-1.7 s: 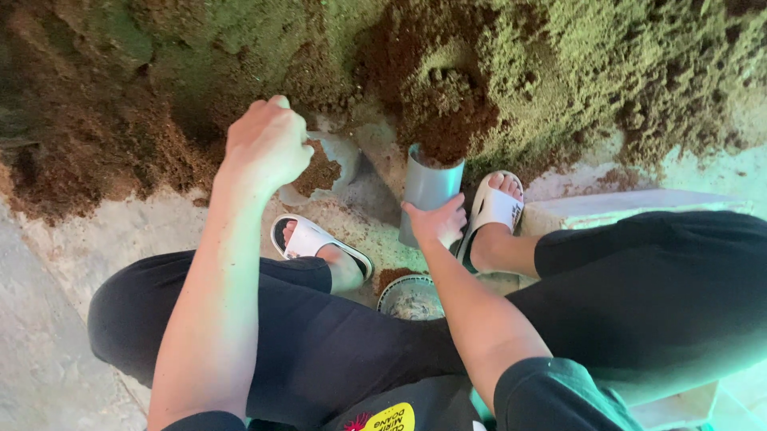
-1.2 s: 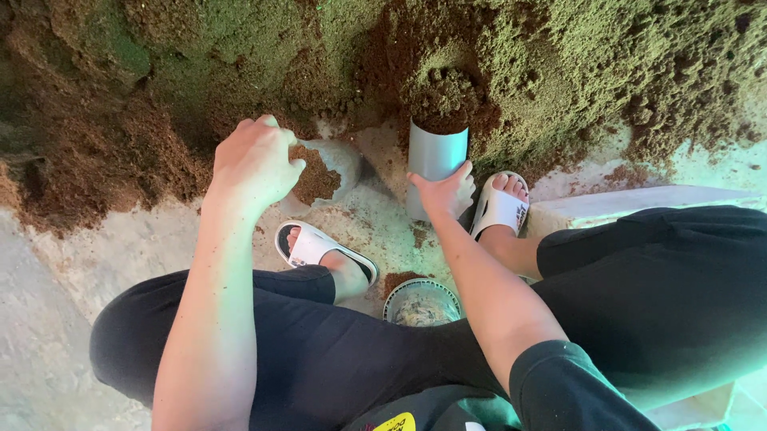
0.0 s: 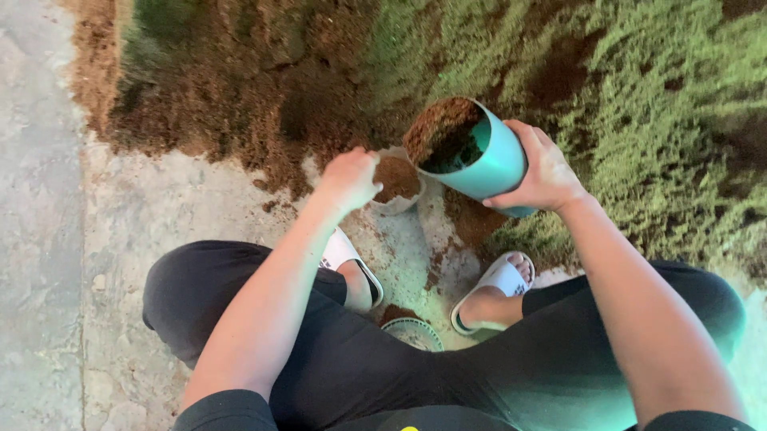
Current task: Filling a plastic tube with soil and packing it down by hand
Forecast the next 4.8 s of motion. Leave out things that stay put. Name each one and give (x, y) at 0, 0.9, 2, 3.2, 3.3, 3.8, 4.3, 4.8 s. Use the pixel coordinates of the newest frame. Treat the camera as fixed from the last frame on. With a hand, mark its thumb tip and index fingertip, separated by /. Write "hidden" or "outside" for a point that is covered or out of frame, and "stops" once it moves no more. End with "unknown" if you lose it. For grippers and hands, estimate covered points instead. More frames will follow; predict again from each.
grey PVC pipe scoop: (475, 156) (465, 163) (472, 159) (466, 157) stops
left hand: (375, 191)/(374, 169) (362, 182)/(378, 152) (366, 174)/(379, 148) (370, 171)/(379, 149) (368, 172)/(378, 150) (361, 184)/(382, 148) (361, 178)/(381, 144) (367, 176)/(383, 146)
right hand: (487, 205)/(505, 124) (488, 207)/(474, 125) (494, 202)/(461, 123) (491, 198)/(455, 121) (485, 201)/(451, 120) (484, 200)/(449, 121) (482, 200)/(449, 123) (475, 207)/(463, 119)

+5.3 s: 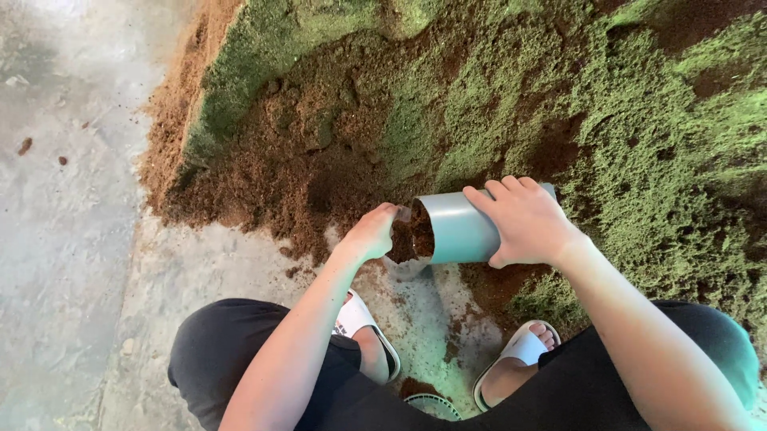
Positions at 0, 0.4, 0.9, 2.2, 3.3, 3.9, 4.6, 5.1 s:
grey PVC pipe scoop: (472, 225) (470, 221) (474, 221) (465, 280) (480, 222) (471, 225) (468, 219) (463, 217)
left hand: (386, 236)/(396, 212) (388, 237)/(395, 212) (389, 237)/(400, 217) (398, 235)/(389, 226) (390, 244)/(394, 228) stops
right hand: (493, 267)/(466, 195) (497, 256)/(456, 189) (497, 259)/(463, 188) (441, 279)/(489, 282) (488, 263)/(505, 204) (491, 266)/(473, 189) (490, 256)/(454, 193) (487, 260)/(449, 192)

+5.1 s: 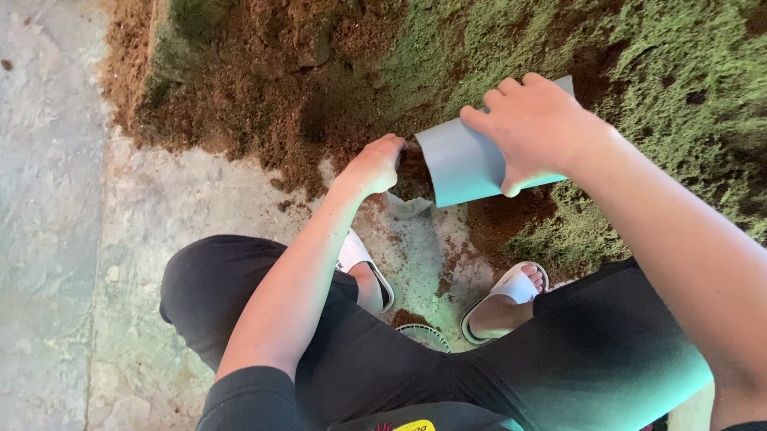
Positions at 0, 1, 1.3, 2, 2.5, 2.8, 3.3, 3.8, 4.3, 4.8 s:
grey PVC pipe scoop: (485, 152) (471, 230) (464, 215) (469, 185) (490, 146) (490, 152) (497, 157) (490, 148) stops
left hand: (382, 172)/(403, 154) (377, 173)/(397, 155) (373, 176)/(391, 158) (371, 173)/(390, 159) (386, 184)/(400, 158) (382, 191)/(398, 162) (379, 183)/(393, 153) stops
right hand: (507, 201)/(472, 124) (453, 236)/(492, 225) (439, 222)/(487, 216) (443, 196)/(494, 185) (490, 190)/(527, 126) (503, 200)/(512, 115) (522, 196)/(482, 119) (519, 187)/(478, 113) (519, 188)/(477, 117) (520, 186)/(477, 120)

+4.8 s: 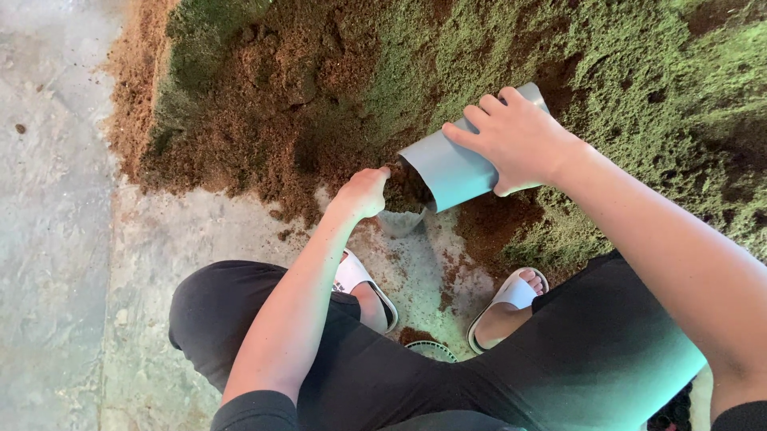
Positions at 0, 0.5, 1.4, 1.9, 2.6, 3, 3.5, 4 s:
grey PVC pipe scoop: (467, 156) (467, 156) (451, 204) stops
left hand: (369, 203)/(387, 176) (370, 198)/(381, 184) (384, 195)/(364, 181) (380, 200)/(374, 204) (380, 201)/(367, 211) (364, 192)/(362, 210) (372, 218)/(367, 226) (375, 219)/(364, 229)
right hand: (499, 189)/(452, 133) (500, 193)/(454, 130) (446, 186)/(470, 187) (435, 188)/(442, 199) (415, 191)/(428, 208) (440, 182)/(449, 206) (404, 210)/(424, 222) (425, 203)/(437, 204)

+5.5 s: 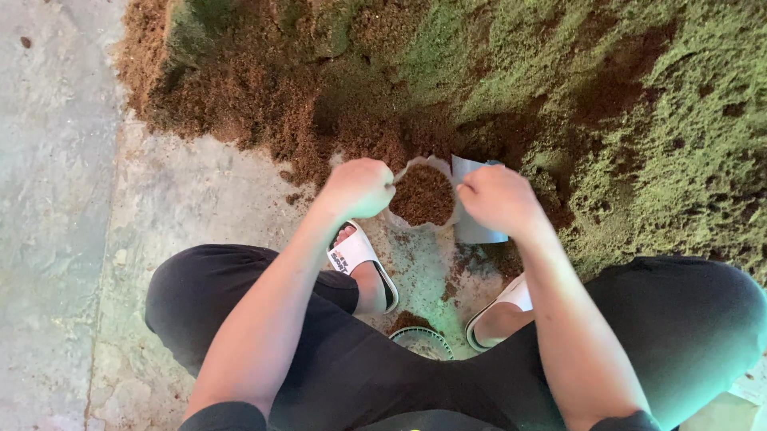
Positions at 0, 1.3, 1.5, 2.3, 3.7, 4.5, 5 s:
left hand: (384, 192)/(383, 203) (403, 195)/(380, 206) (387, 201)/(376, 210) (387, 205)/(377, 211) (395, 187)/(379, 194) (389, 176)/(388, 184) (391, 178)/(379, 190)
right hand: (461, 188)/(464, 206) (431, 192)/(456, 203) (444, 196)/(451, 207) (449, 197)/(455, 209) (434, 189)/(460, 198) (455, 184)/(456, 193) (453, 181)/(455, 194)

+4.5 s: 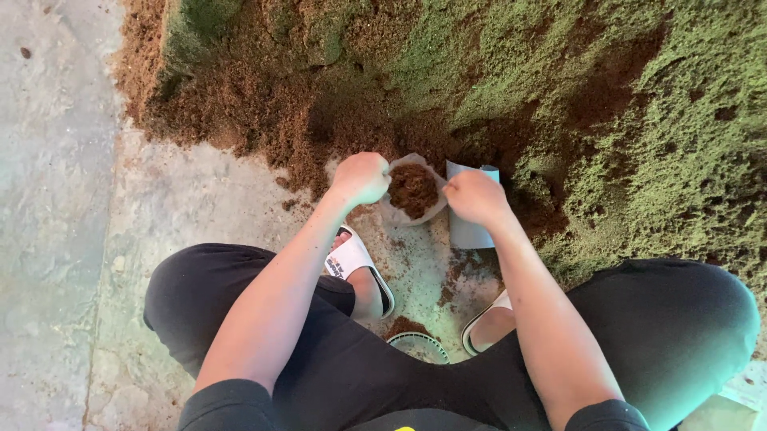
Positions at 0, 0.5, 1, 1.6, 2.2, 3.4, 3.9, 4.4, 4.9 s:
clear plastic tube bag of soil: (413, 190) (414, 188) (415, 187) (422, 199) (424, 204) (413, 203) (414, 205) (405, 200) (400, 210)
left hand: (383, 181)/(382, 189) (385, 183)/(373, 195) (379, 177)/(378, 191) (390, 186)/(389, 195) (398, 224)/(408, 194) (419, 201)/(413, 199) (417, 199)/(418, 201) (404, 160)/(410, 154) (397, 175)/(405, 174)
right hand: (449, 189)/(449, 198) (447, 186)/(448, 199) (450, 184)/(448, 200) (464, 190)/(462, 207) (423, 251)/(437, 168) (404, 208)/(405, 170) (409, 204)/(399, 181) (404, 183)/(398, 172) (399, 193)/(397, 178)

